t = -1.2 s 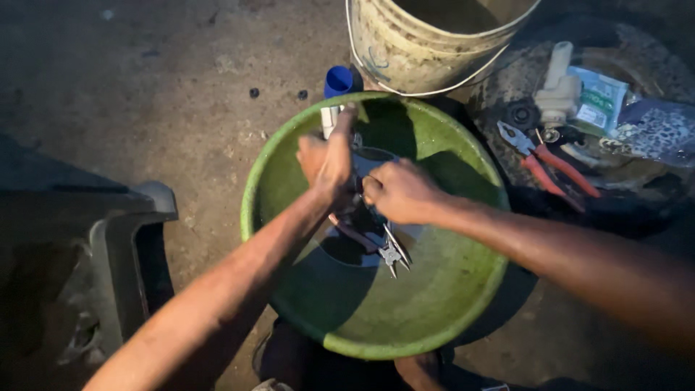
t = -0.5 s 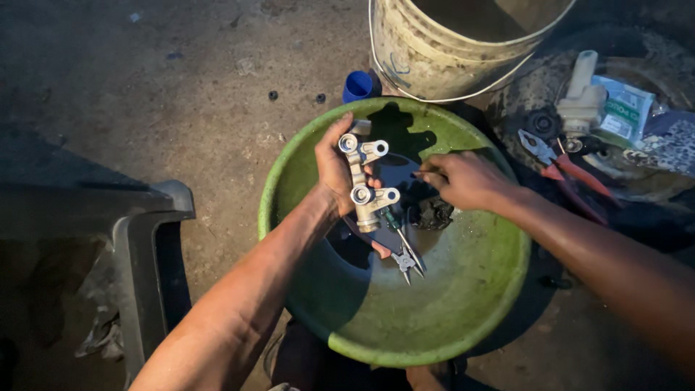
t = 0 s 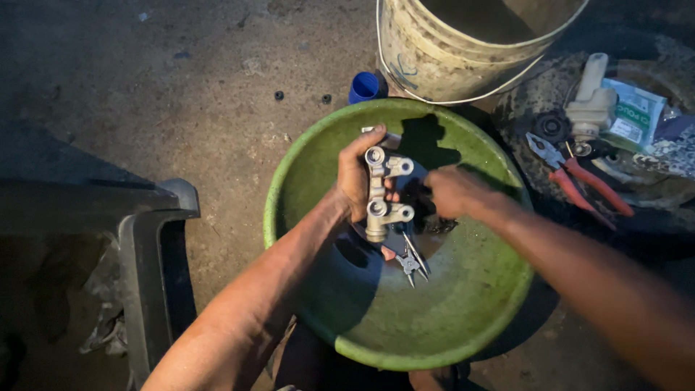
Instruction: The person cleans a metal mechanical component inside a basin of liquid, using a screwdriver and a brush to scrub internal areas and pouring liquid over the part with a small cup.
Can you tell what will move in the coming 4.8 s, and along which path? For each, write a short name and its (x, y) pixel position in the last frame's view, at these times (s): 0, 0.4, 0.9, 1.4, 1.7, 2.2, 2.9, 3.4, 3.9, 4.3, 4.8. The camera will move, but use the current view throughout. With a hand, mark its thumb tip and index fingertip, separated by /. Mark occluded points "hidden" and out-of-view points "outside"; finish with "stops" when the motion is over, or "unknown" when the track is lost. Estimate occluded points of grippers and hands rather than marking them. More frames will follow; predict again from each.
silver metal master cylinder body: (380, 185) (375, 185) (376, 185) (375, 186) (374, 181) (378, 180) (371, 169) (375, 170) (378, 173) (375, 160) (377, 161)
left hand: (377, 128)/(398, 151) (360, 128)/(385, 148) (367, 131)/(389, 152) (347, 136)/(371, 147) (344, 128)/(369, 141) (360, 122)/(386, 138) (346, 115)/(341, 154) (366, 105)/(384, 124) (387, 115)/(366, 151) (390, 109)/(384, 140) (397, 118)/(377, 143)
right hand: (440, 203)/(429, 193) (402, 181)/(400, 172) (384, 203)/(389, 192) (386, 190)/(390, 181) (382, 191)/(382, 181) (384, 193)/(386, 186) (387, 176)/(397, 169) (407, 180)/(405, 169) (399, 202)/(396, 193) (395, 194)/(393, 199) (391, 200)/(391, 201)

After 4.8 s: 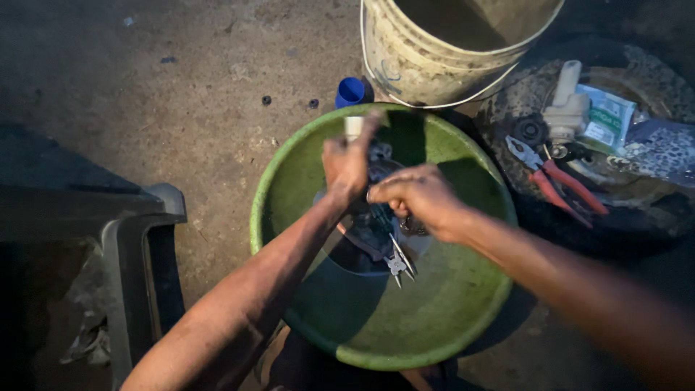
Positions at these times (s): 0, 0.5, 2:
silver metal master cylinder body: (364, 163) (363, 177) (347, 159)
left hand: (381, 121)/(363, 146) (339, 115)/(374, 131) (326, 120)/(335, 128)
right hand: (377, 201)/(378, 202) (404, 176)/(401, 167) (413, 185)/(388, 188)

